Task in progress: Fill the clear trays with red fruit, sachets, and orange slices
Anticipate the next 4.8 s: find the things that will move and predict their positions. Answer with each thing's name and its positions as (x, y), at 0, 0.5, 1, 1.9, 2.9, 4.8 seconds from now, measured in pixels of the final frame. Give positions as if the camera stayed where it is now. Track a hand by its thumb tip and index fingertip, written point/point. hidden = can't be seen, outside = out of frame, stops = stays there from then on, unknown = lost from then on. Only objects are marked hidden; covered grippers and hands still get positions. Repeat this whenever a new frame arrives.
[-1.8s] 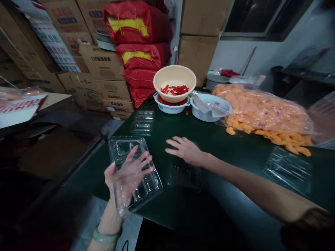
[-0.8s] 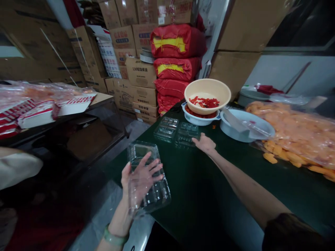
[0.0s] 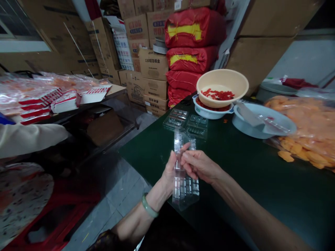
clear plastic tray: (185, 171) (187, 168) (183, 146) (174, 149) (158, 139) (158, 139)
clear plastic tray: hidden hidden (214, 174) (226, 177) (182, 152) (182, 152)
left hand: (171, 149)/(190, 145) (182, 152)/(193, 146) (185, 159)/(193, 133) (182, 168)/(183, 167) unknown
right hand: (180, 155)/(184, 165) (185, 157)/(190, 166) (237, 178)/(237, 185) (217, 197)/(221, 198) (271, 183)/(275, 176) outside

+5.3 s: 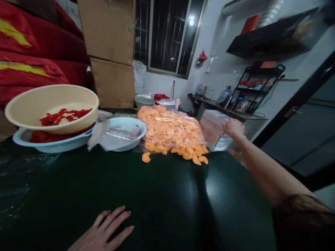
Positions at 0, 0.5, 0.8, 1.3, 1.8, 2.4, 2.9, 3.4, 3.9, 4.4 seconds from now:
stack of clear plastic trays: (216, 119) (227, 108) (237, 99) outside hidden hidden hidden hidden hidden hidden
clear plastic tray: hidden hidden hidden hidden hidden hidden hidden hidden (53, 205) (39, 193)

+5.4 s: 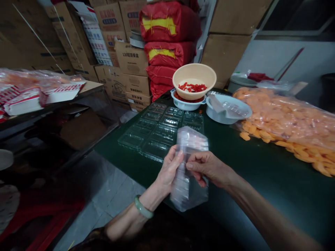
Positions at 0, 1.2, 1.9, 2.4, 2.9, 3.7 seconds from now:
stack of clear plastic trays: (189, 169) (197, 170) (195, 182) (139, 150) (153, 155) (213, 182)
clear plastic tray: hidden hidden hidden (211, 170) (190, 153) (179, 154)
left hand: (182, 152)/(184, 149) (196, 158)/(189, 150) (197, 173)/(194, 156) (123, 146)/(119, 145) (137, 146)/(136, 147) (199, 156)/(205, 155)
right hand: (187, 165)/(195, 171) (190, 162)/(195, 168) (193, 169)/(201, 178) (233, 166)/(237, 174) (200, 156)/(205, 159) (204, 173)/(212, 184)

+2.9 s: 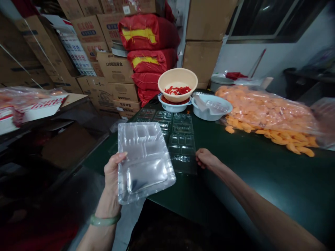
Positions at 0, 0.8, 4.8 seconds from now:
stack of clear plastic trays: (144, 160) (201, 176) hidden
clear plastic tray: (183, 153) (173, 157) (173, 157)
left hand: (127, 154)/(126, 155) (187, 154)/(193, 153) unknown
right hand: (192, 155)/(197, 157) (192, 169)/(201, 178) (135, 133)/(137, 128)

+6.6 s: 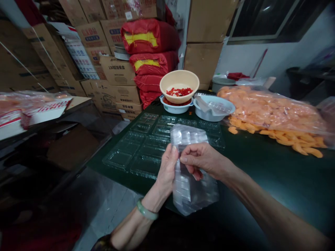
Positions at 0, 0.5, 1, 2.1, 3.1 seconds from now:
stack of clear plastic trays: (193, 169) (191, 169) (189, 169) hidden (189, 152)
clear plastic tray: hidden hidden hidden (252, 177) (219, 174)
right hand: (178, 159)/(183, 164) (178, 158)/(186, 164) (176, 159)/(184, 163) (280, 158)/(299, 175) (237, 167)/(241, 171)

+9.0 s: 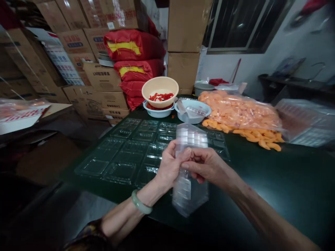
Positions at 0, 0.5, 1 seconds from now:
stack of clear plastic trays: (191, 169) (196, 182) (160, 148)
left hand: (191, 149)/(187, 145) (202, 162)/(194, 150) (151, 132)/(152, 129)
right hand: (179, 166)/(188, 171) (192, 171)/(196, 181) (280, 194)/(290, 214)

